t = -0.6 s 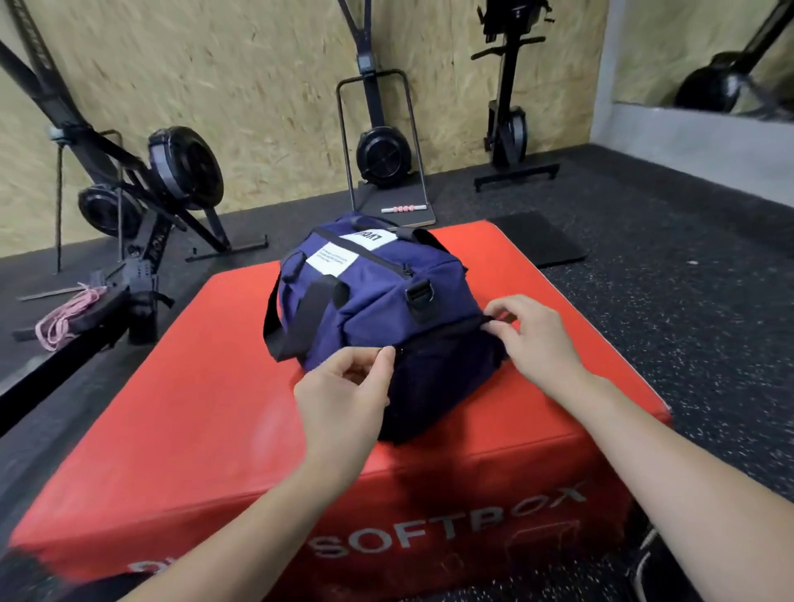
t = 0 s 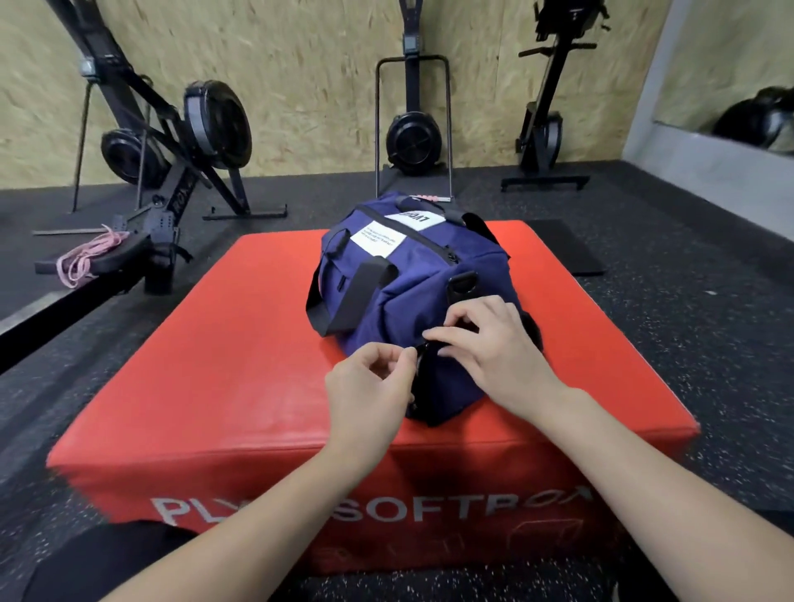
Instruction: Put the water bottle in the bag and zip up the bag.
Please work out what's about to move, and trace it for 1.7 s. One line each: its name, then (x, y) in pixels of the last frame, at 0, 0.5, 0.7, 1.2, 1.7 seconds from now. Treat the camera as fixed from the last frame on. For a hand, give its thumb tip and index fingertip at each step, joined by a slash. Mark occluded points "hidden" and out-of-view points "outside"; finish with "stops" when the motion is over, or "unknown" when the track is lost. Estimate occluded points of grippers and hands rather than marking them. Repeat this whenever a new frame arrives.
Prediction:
navy blue duffel bag: (419, 298) (429, 290) (439, 287) (459, 283) (454, 277)
left hand: (410, 349)/(411, 366) (418, 390)/(415, 409) (438, 408)/(435, 426) (424, 307)/(419, 289) (356, 253)/(360, 245)
right hand: (444, 349)/(431, 329) (481, 297)/(475, 294) (499, 286)/(492, 282) (570, 262)/(558, 286) (509, 250)/(527, 242)

